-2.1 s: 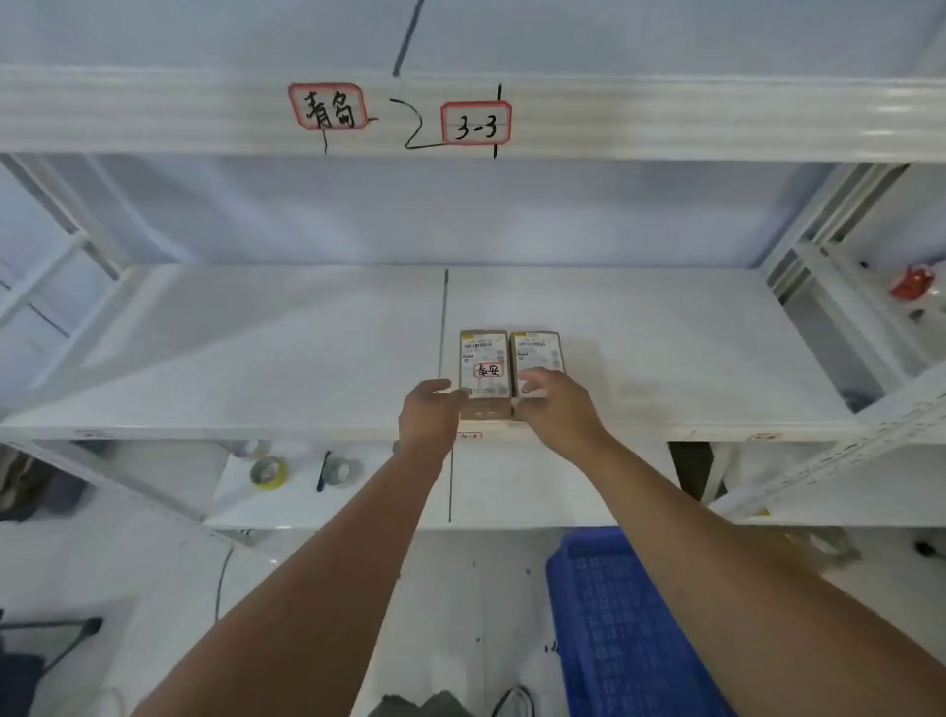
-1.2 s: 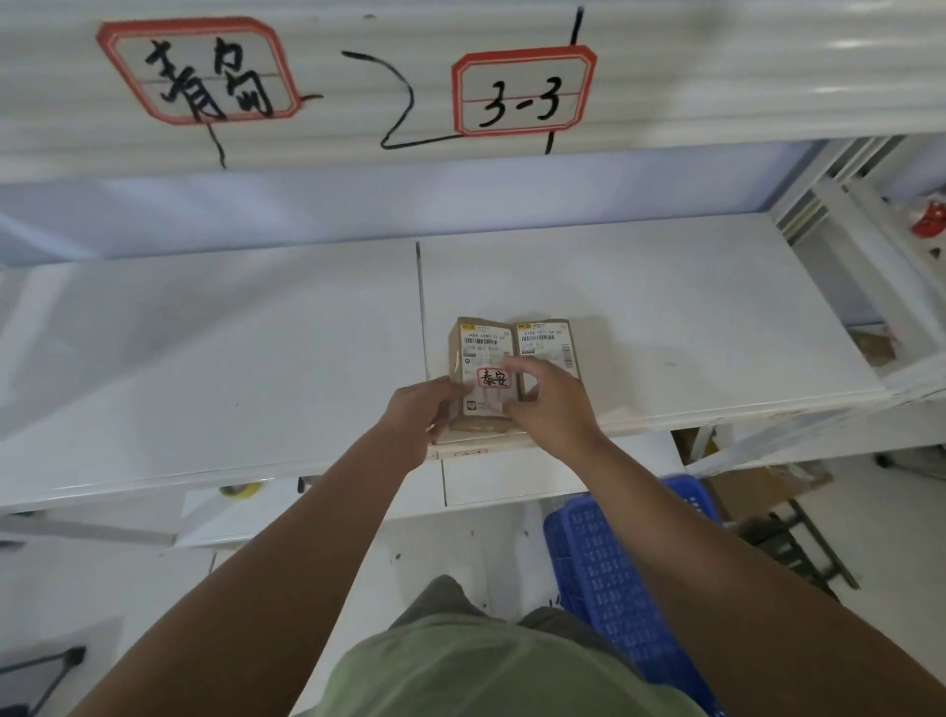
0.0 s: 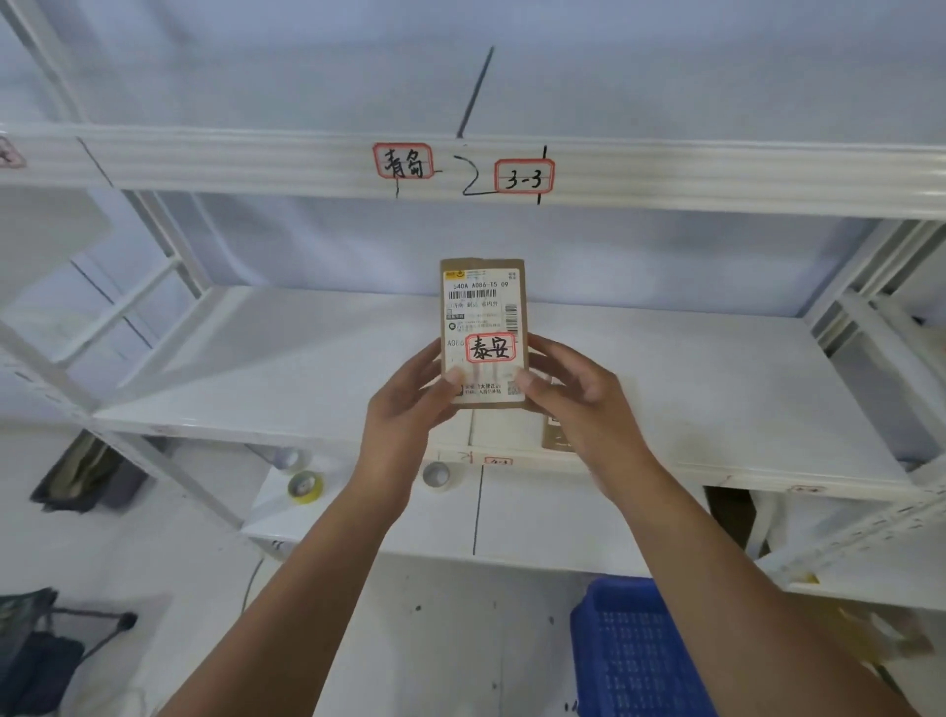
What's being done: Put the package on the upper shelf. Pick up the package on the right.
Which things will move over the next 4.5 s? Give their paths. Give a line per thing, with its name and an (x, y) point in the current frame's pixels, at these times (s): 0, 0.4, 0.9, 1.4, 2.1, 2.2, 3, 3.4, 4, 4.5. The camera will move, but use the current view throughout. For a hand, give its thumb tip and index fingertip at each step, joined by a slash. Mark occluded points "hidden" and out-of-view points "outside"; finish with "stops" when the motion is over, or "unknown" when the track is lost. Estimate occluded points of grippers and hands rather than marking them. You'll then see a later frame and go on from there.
cardboard package labeled 泰安: (483, 331) (347, 311) outside outside outside outside outside outside outside outside
left hand: (460, 372)/(455, 340) (312, 381)/(316, 340) outside outside outside outside outside outside outside (214, 305)/(219, 286)
right hand: (520, 374)/(522, 336) (397, 367)/(399, 315) (17, 343)/(77, 261) outside outside outside/(1, 10) outside/(17, 28) outside/(15, 10) outside/(9, 20) (249, 340)/(270, 313)

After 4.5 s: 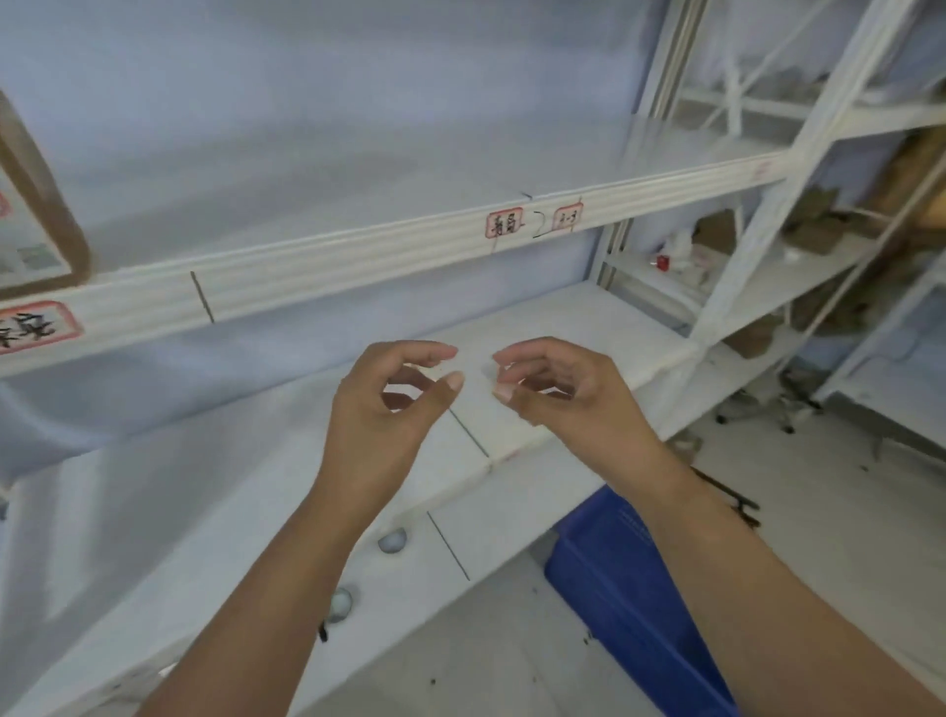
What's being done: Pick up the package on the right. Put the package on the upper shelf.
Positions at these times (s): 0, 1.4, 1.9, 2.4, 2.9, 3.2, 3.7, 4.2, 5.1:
cardboard package labeled 青岛: hidden (562, 354) (583, 330) (680, 296) (780, 312) (820, 332) (919, 254) (760, 94) (576, 88)
left hand: (455, 378)/(455, 359) (547, 395)/(528, 402) (554, 380)/(534, 380) (617, 348)/(573, 350) (665, 370)/(621, 356) (676, 390)/(629, 373) (724, 320)/(669, 300) (622, 191)/(542, 137) (492, 189)/(444, 102)
right hand: (499, 390)/(496, 364) (568, 390)/(568, 382) (576, 381)/(563, 367) (628, 343)/(606, 321) (681, 355)/(658, 326) (702, 372)/(681, 342) (729, 304)/(703, 278) (659, 176)/(628, 149) (523, 183)/(508, 144)

